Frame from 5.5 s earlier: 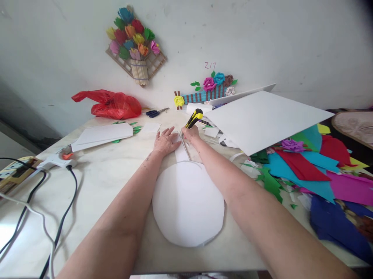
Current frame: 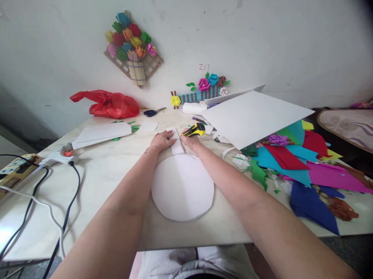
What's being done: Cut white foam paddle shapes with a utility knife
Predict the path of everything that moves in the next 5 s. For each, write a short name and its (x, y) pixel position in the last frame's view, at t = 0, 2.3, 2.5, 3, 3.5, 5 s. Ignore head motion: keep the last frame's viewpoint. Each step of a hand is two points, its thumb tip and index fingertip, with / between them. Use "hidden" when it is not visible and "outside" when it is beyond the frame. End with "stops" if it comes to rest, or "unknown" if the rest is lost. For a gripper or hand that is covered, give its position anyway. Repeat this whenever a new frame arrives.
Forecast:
yellow and black utility knife: (194, 130) hidden (194, 129) (199, 126) (199, 124) (193, 129)
left hand: (175, 140)/(175, 133) (160, 129)/(158, 128) (166, 132)/(164, 131) (169, 133)/(168, 133) (168, 131)/(165, 132) (166, 130)/(164, 131)

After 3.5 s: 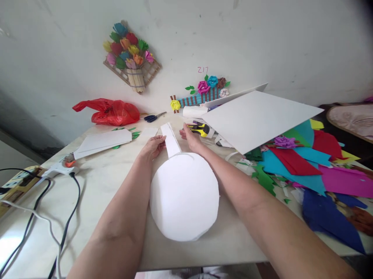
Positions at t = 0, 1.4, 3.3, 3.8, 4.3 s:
right hand: (182, 124)/(181, 129) (182, 129)/(183, 134) (188, 124)/(190, 124) unknown

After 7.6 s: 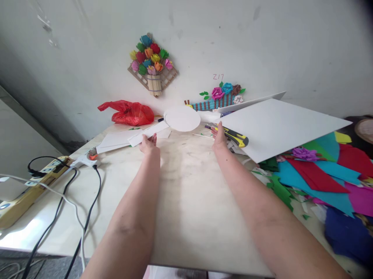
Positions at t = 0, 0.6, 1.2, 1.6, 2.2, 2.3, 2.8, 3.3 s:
yellow and black utility knife: hidden (210, 136) (212, 133) (209, 134) (213, 137) (211, 136) (207, 136) (228, 130)
white foam paddle shape: (178, 120) (199, 119) (205, 120) (199, 121) (193, 128) stops
left hand: (143, 136)/(145, 134) (168, 139)/(169, 137) (154, 138)/(154, 138) (171, 143)/(168, 151) (166, 143)/(166, 146) (168, 141)/(169, 145) (183, 141)/(180, 150) (183, 133)/(188, 138)

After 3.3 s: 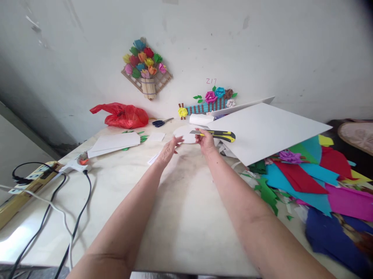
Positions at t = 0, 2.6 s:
yellow and black utility knife: (219, 135) (223, 145)
white foam paddle shape: (185, 135) (178, 146)
left hand: (176, 138)/(180, 142) (146, 161)/(142, 144)
right hand: (200, 129)/(196, 130) (212, 135)/(208, 135)

